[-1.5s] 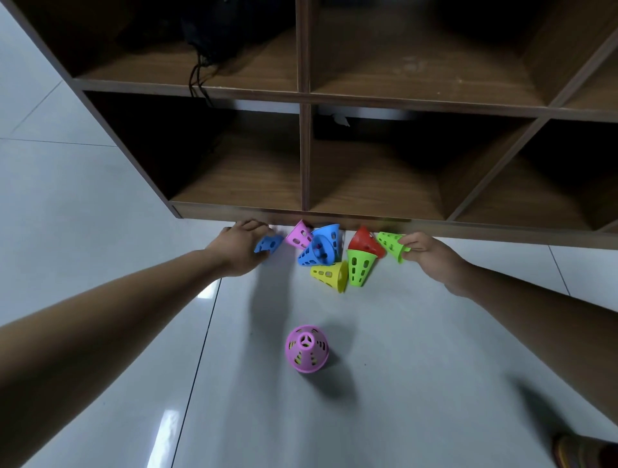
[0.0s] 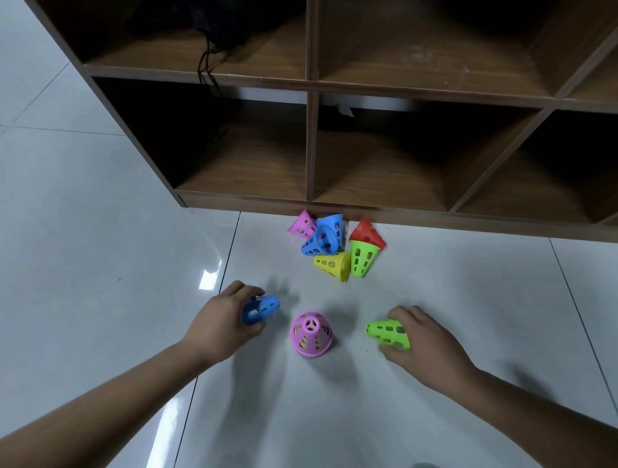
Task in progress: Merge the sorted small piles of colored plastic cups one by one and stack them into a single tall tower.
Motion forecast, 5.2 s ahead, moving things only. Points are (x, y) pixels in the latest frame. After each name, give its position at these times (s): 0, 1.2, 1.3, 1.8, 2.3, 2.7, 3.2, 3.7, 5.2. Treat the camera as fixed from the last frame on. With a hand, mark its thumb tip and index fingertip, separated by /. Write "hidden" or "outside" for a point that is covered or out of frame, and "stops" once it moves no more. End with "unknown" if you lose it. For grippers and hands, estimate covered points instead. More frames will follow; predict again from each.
green plastic cup: (389, 333) (330, 336) (330, 337) (331, 340) (331, 340) (331, 340) (331, 340) hidden hidden
blue plastic cup: (319, 243) (319, 243) (319, 243) (319, 243) (299, 246) (300, 265) (307, 272) (329, 335) (329, 338)
green plastic cup: (363, 258) (363, 258) (363, 258) (363, 258) (360, 272) (365, 283) (333, 324) hidden hidden
yellow plastic cup: (334, 265) (334, 265) (334, 265) (334, 265) (334, 265) (334, 265) (334, 265) (334, 265) (308, 271)
red plastic cup: (367, 234) (367, 234) (367, 234) (367, 234) (367, 234) (367, 234) (367, 234) (367, 234) (367, 260)
left hand: (262, 324)/(264, 298) (305, 353)/(314, 313) (295, 338)/(309, 305) (308, 277)/(324, 250) (284, 279)/(297, 259) (279, 275)/(283, 274) (273, 268)/(287, 266) (300, 325)/(305, 326) (287, 276)/(295, 265)
right hand: (381, 349)/(389, 325) (323, 350)/(327, 321) (328, 353)/(330, 322) (366, 257)/(366, 251) (377, 278)/(371, 276) (385, 290)/(384, 284) (360, 323)/(358, 311) (360, 330)/(360, 324) (386, 279)/(375, 272)

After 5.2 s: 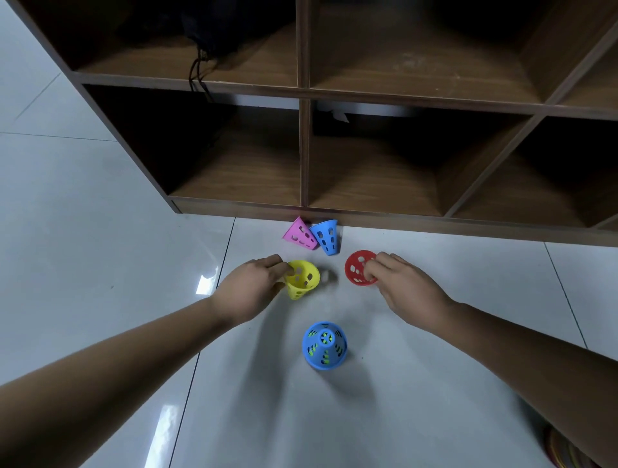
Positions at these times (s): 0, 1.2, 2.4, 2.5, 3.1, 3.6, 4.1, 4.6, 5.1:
yellow plastic cup: (301, 278) (322, 323) (326, 348) (326, 348) (326, 348) (326, 348) (326, 348) hidden hidden
red plastic cup: (361, 267) (334, 362) hidden hidden hidden hidden hidden hidden hidden
pink plastic cup: (300, 234) (300, 234) (300, 234) (300, 234) (303, 244) (295, 273) (340, 343) (319, 360) hidden
blue plastic cup: (325, 236) (325, 236) (325, 236) (325, 236) (326, 244) (350, 290) (380, 319) (351, 334) (326, 345)
left hand: (281, 283)/(289, 272) (300, 320)/(292, 348) (285, 266)/(289, 262) (288, 258)/(291, 249) (297, 254)/(300, 245) (277, 270)/(284, 256) (310, 329)/(318, 316) (303, 330)/(301, 327) (312, 312)/(316, 314)
right hand: (382, 285)/(370, 278) (350, 333)/(351, 343) (356, 260)/(350, 256) (356, 248)/(348, 245) (344, 248)/(328, 250) (372, 282)/(368, 278) (404, 323)/(394, 316) (382, 336)/(369, 328) (355, 340)/(353, 349)

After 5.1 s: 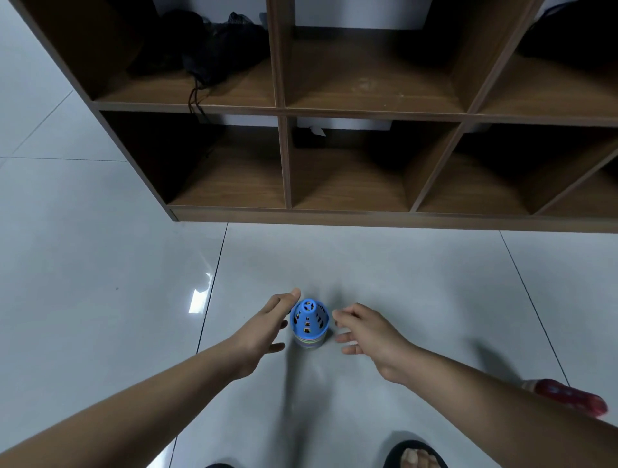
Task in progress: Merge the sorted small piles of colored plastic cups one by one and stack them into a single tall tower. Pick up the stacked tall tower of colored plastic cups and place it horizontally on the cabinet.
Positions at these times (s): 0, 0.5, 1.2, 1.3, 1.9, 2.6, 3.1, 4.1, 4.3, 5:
blue plastic cup: (310, 318) (315, 323) (410, 360) (434, 368) (524, 416) (536, 426) (536, 426) (536, 426) hidden hidden
short stack of colored cups: (310, 331) (314, 335) (396, 365) (416, 371) (486, 410) (479, 416) stops
red-topped stack of cups: (566, 397) (566, 397) (566, 397) (566, 397) (566, 397) (566, 397) (548, 406) (584, 397) (541, 411) (513, 414)
left hand: (296, 286)/(300, 293) (310, 298)/(321, 317) (406, 332)/(408, 352) (430, 339)/(425, 357) (521, 387)/(497, 394) (601, 415)/(607, 396) (598, 414)/(613, 396) outside outside outside
right hand: (334, 312)/(334, 321) (331, 306)/(321, 323) (428, 346)/(403, 353) (453, 356)/(425, 361) (549, 415)/(517, 408) (580, 443)/(569, 450) (552, 436)/(552, 419) outside/(610, 428) (588, 464)/(564, 433) outside

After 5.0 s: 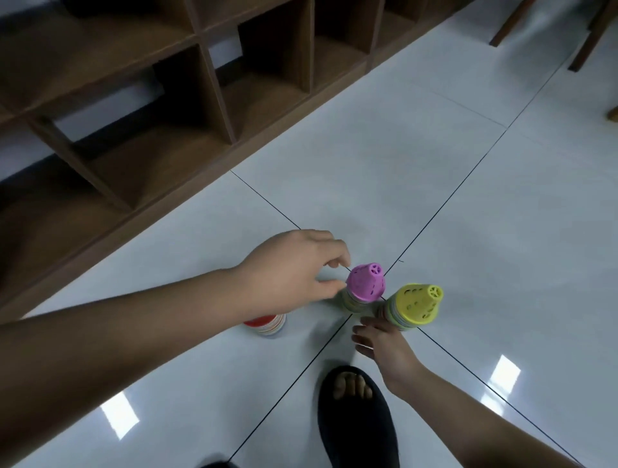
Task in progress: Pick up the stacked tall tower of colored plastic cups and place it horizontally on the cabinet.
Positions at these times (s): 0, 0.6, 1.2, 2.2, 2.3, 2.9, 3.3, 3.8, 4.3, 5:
pink-topped stack of cups: (363, 287) (350, 281) (330, 243) (233, 290) (235, 290) (237, 295) stops
yellow-topped stack of cups: (412, 306) (412, 306) (412, 306) (412, 306) (412, 306) (412, 306) (415, 306) (379, 293) (372, 228) (165, 91)
left hand: (342, 281)/(344, 264) (341, 264)/(347, 254) (340, 214)/(334, 198) (228, 278)/(215, 246) (235, 275)/(221, 242) (433, 287)/(431, 266) (442, 306)/(449, 284) (376, 286)/(379, 271) (404, 199)/(396, 174) unknown
right hand: (356, 333)/(357, 325) (354, 316)/(357, 309) (341, 282)/(342, 271) (273, 327)/(273, 301) (276, 328)/(276, 304) (400, 339)/(393, 337) (432, 359)/(428, 362) (403, 328)/(404, 326) (397, 280)/(387, 282) (228, 225)/(225, 238)

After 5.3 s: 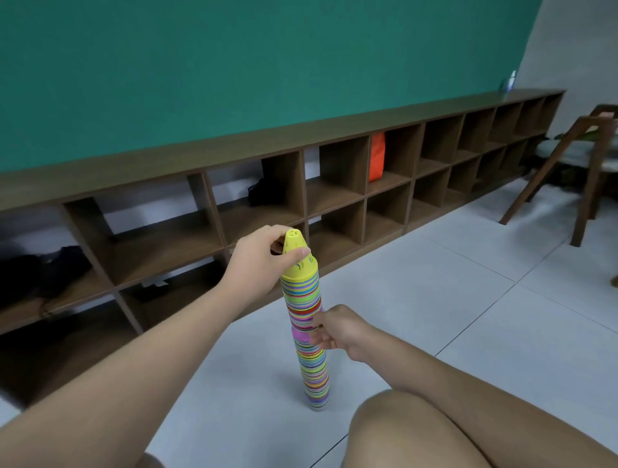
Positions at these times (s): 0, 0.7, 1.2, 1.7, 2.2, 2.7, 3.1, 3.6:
short stack of colored cups: (318, 399) (318, 399) (317, 397) (316, 396) (317, 394) (314, 322) (310, 270) (304, 150)
red-topped stack of cups: (315, 380) (315, 380) (313, 370) (307, 367) (307, 367) (303, 296) (295, 244) (269, 125)
pink-topped stack of cups: (309, 349) (309, 349) (305, 333) (294, 323) (292, 323) (285, 252) (265, 188) (204, 18)
yellow-topped stack of cups: (301, 280) (308, 295) (291, 274) (271, 269) (268, 267) (258, 193) (230, 137) outside
left hand: (306, 249)/(299, 239) (319, 276)/(305, 263) (296, 253)/(280, 244) (272, 242)/(260, 238) (269, 243)/(257, 239) (255, 171)/(249, 171) (221, 98)/(219, 105) outside
right hand: (313, 322)/(312, 327) (330, 345)/(334, 340) (320, 384)/(330, 368) (308, 390)/(319, 380) (308, 395)/(316, 381) (307, 321)/(312, 313) (299, 259)/(306, 254) (287, 98)/(293, 96)

